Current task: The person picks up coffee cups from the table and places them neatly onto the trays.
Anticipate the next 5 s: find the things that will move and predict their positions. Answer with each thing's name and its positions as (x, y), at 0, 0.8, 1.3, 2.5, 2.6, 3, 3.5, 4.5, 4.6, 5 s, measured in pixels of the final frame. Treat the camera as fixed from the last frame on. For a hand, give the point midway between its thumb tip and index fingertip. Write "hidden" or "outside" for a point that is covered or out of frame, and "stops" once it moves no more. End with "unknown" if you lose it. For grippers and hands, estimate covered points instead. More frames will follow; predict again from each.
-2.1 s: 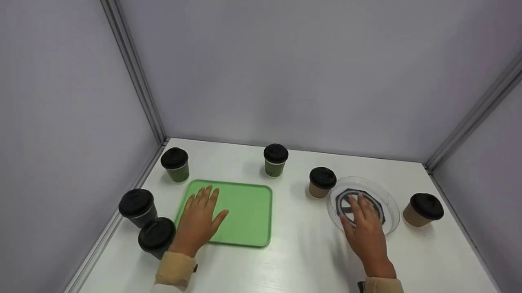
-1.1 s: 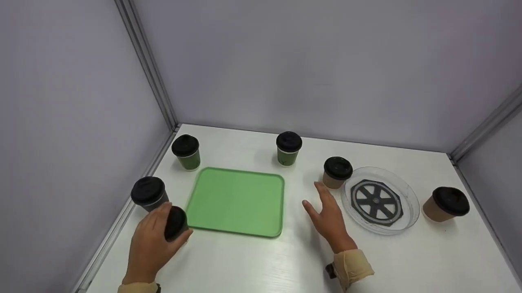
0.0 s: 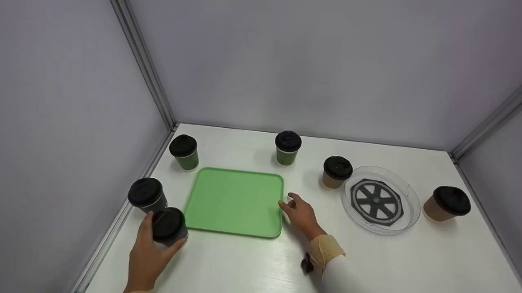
black coffee cup with black lid: (170, 227) (172, 212) (195, 191) (222, 170) (224, 169) (231, 169) (239, 169) (253, 172) stops
left hand: (171, 224) (172, 209) (195, 188) (223, 168) (226, 167) (233, 166) (241, 167) (254, 168) stops

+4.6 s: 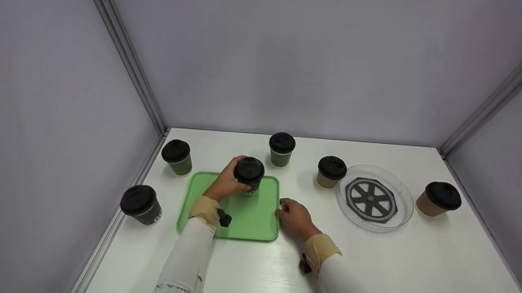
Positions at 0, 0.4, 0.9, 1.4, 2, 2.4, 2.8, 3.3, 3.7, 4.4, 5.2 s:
left hand: (250, 171) (251, 172) (254, 172) (254, 172) (253, 170) (247, 171) (240, 173) (223, 173) (200, 168) (176, 178) (151, 190)

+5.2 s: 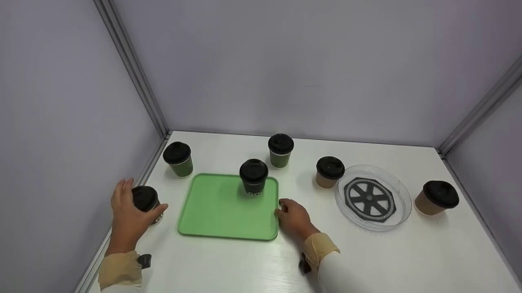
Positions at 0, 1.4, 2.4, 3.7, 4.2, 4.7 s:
black coffee cup with black lid: (146, 203) (144, 204) (145, 199) (163, 181) (172, 176) (182, 171)
left hand: (152, 190) (144, 206) (148, 197) (166, 180) (174, 174) (184, 170)

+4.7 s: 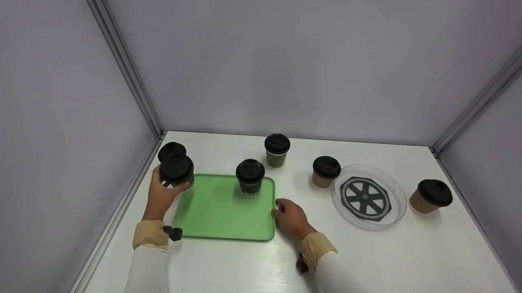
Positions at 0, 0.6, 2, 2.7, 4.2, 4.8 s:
black coffee cup with black lid: (178, 172) (191, 168) (204, 175) stops
left hand: (179, 171) (193, 167) (205, 172) stops

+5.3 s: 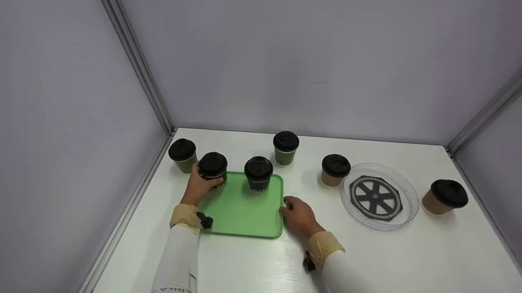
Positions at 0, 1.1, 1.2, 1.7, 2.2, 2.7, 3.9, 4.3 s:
left hand: (214, 168) (206, 168) (205, 168) (195, 165) (191, 160) (183, 157) (181, 148) (184, 148)

